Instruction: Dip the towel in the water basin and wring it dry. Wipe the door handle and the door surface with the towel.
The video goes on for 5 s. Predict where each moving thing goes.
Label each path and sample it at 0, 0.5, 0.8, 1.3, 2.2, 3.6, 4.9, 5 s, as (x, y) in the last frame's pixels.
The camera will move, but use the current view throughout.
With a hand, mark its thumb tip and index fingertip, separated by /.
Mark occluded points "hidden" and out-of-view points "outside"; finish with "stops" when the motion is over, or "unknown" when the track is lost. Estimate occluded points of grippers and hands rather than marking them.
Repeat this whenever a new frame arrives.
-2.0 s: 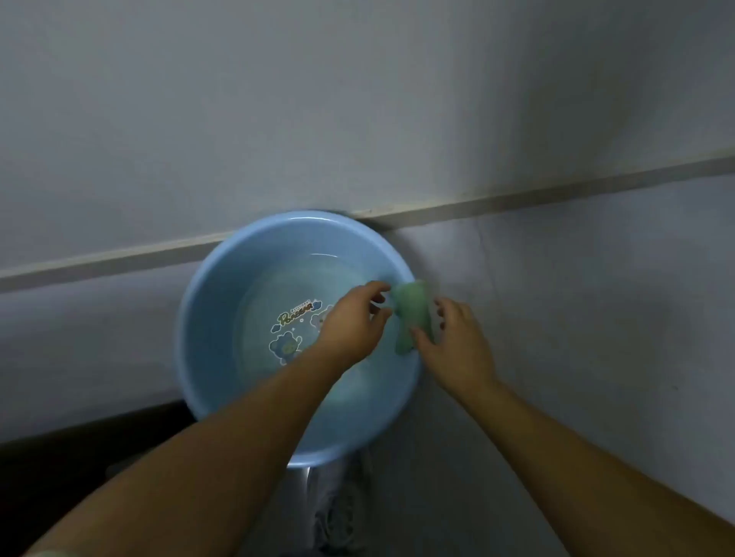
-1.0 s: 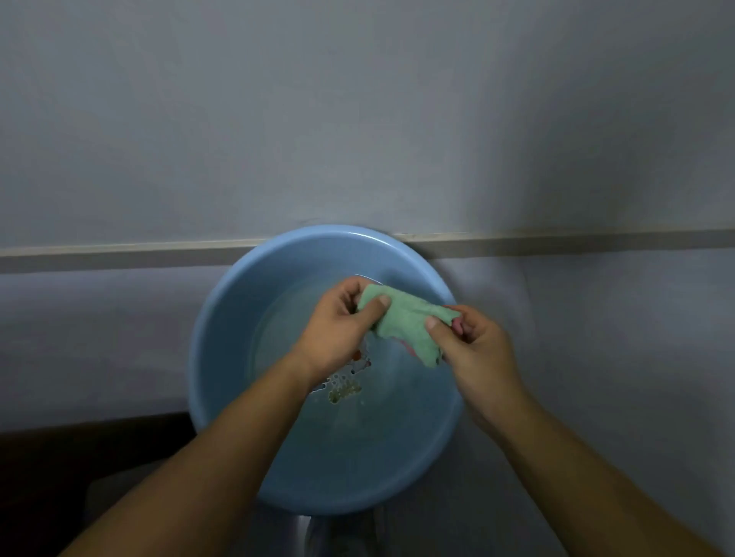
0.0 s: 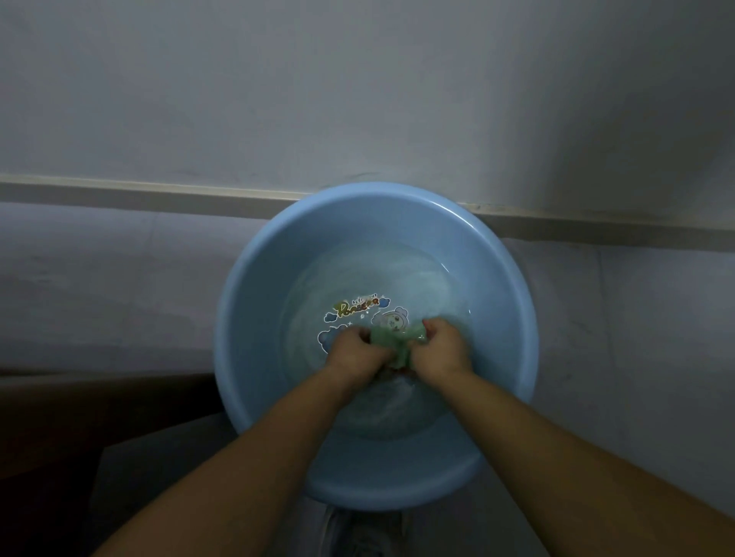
left hand: (388, 357)/(387, 350) (395, 298)/(411, 328) (388, 316)/(405, 335) (407, 311)/(413, 331) (385, 322)/(401, 341) unknown
right hand: (411, 345)/(408, 338) (393, 310)/(382, 322) (397, 324)/(383, 337) (412, 319)/(402, 333) (408, 318)/(401, 345) unknown

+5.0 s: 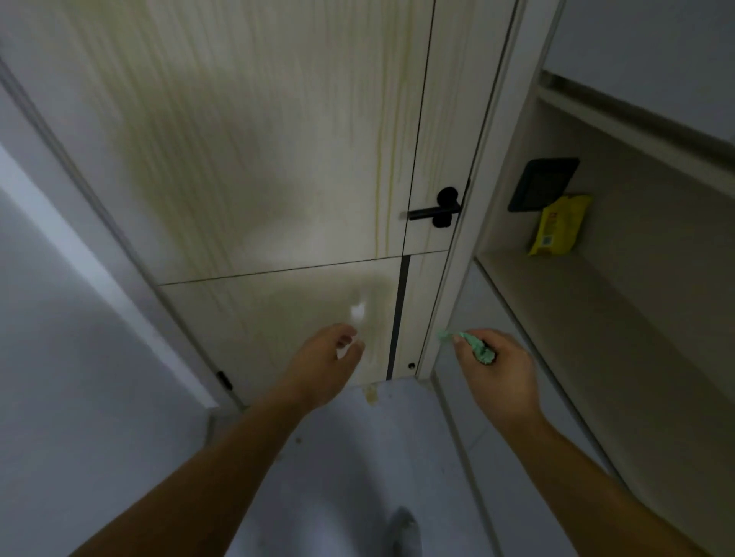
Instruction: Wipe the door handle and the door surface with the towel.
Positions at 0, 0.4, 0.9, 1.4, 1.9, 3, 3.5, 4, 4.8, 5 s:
small green towel: (472, 345) (459, 229) (419, 209) (440, 199) (455, 213) (418, 230) (402, 104) outside hidden hidden
left hand: (360, 341)/(356, 331) (394, 240)/(389, 238) (404, 209)/(409, 212) (409, 213)/(411, 213) (409, 211)/(407, 215) (411, 204)/(406, 223) (346, 131)/(348, 139) outside unknown
right hand: (457, 341)/(454, 345) (453, 228)/(452, 236) (418, 221)/(416, 215) (444, 206)/(450, 197) (457, 212)/(452, 210) (421, 220)/(415, 222) (396, 105)/(389, 100) outside unknown

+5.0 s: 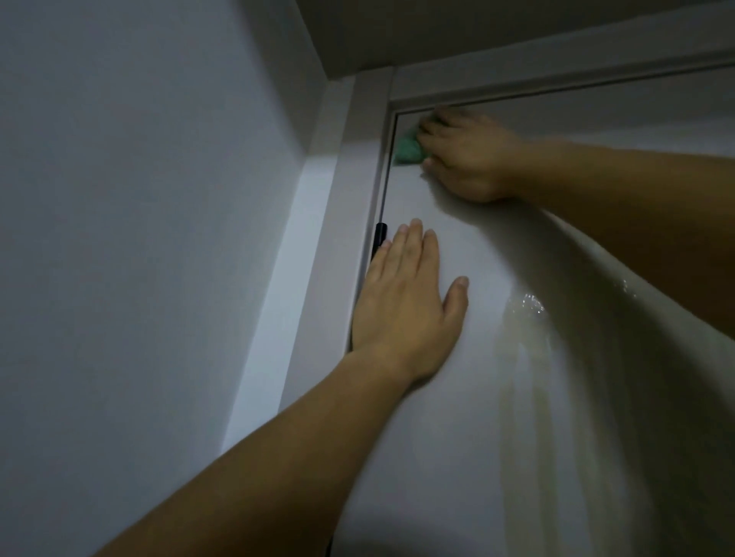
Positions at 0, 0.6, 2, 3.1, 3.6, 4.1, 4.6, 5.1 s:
small green towel: (413, 147) (398, 164) (524, 124) (636, 115) (699, 131) outside outside outside
left hand: (460, 272)/(428, 219) (461, 272)/(429, 218) (473, 269)/(449, 219) (567, 257)/(534, 208) (594, 251)/(542, 230) outside/(692, 201) outside/(725, 203) outside
right hand: (422, 160)/(420, 128) (408, 181)/(397, 143) (514, 148)/(510, 114) (611, 159)/(601, 117) (706, 169)/(668, 126) outside outside outside

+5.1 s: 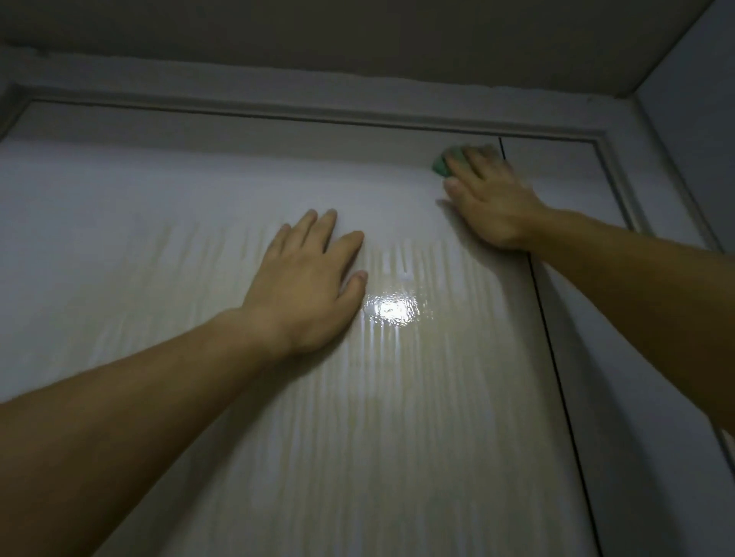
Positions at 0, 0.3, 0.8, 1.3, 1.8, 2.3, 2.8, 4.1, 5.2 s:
small green towel: (454, 160) (480, 187) (439, 152) (563, 145) (552, 200) (570, 206) (594, 244) (441, 247) (319, 222)
left hand: (362, 270)/(357, 227) (365, 267)/(356, 229) (429, 260)/(415, 220) (482, 271)/(466, 225) (495, 281)/(476, 230) (491, 282)/(472, 231) (490, 282)/(473, 231) (365, 300)/(351, 257) (247, 305)/(248, 253)
right hand: (447, 180)/(449, 152) (475, 208)/(473, 175) (435, 172)/(434, 141) (543, 157)/(560, 132) (527, 222)/(528, 185) (556, 228)/(558, 191) (563, 268)/(581, 225) (434, 286)/(430, 230) (317, 260)/(310, 210)

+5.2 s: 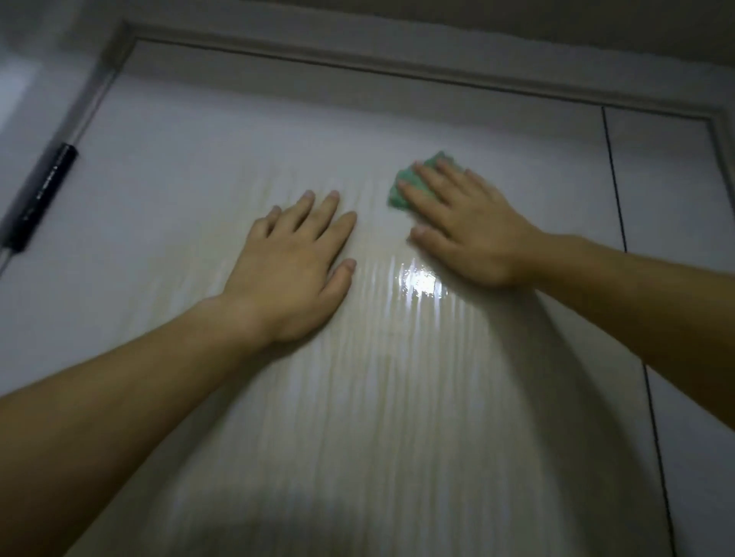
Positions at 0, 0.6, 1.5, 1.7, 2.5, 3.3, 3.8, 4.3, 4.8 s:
small green towel: (419, 184) (355, 187) (276, 157) (223, 180) (161, 207) (50, 184) (124, 179) (101, 252) (205, 209)
left hand: (350, 257)/(346, 208) (306, 245)/(305, 201) (166, 253)/(162, 207) (133, 257)/(143, 211) (92, 274)/(95, 215) (16, 351)/outside (37, 356)/(34, 281) (41, 357)/(37, 282) (39, 348)/(46, 282)
right hand: (416, 220)/(407, 171) (341, 228)/(338, 175) (263, 192)/(267, 145) (206, 226)/(211, 170) (155, 257)/(149, 194) (37, 232)/(30, 172) (107, 214)/(113, 162) (77, 313)/(90, 249) (185, 255)/(200, 200)

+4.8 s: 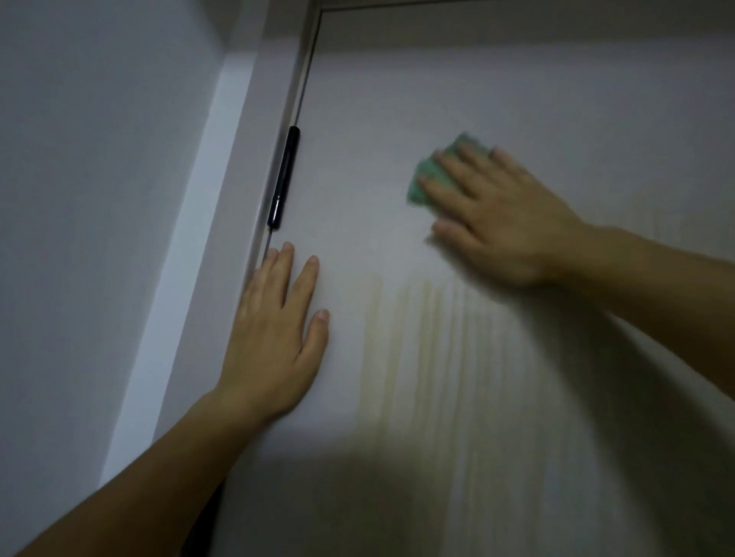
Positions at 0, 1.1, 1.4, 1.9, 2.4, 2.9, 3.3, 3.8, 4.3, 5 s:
small green towel: (444, 172) (543, 184) (557, 224) (699, 179) (705, 272) outside outside outside outside outside
left hand: (322, 308)/(309, 253) (429, 293)/(416, 247) (490, 295)/(477, 244) (576, 290)/(551, 230) (638, 304)/(611, 240) (714, 317)/(680, 246) outside/(709, 251) outside outside outside
right hand: (436, 219)/(427, 165) (535, 236)/(519, 176) (558, 283)/(530, 215) (674, 242)/(658, 172) (708, 349)/(667, 271) outside outside outside outside outside

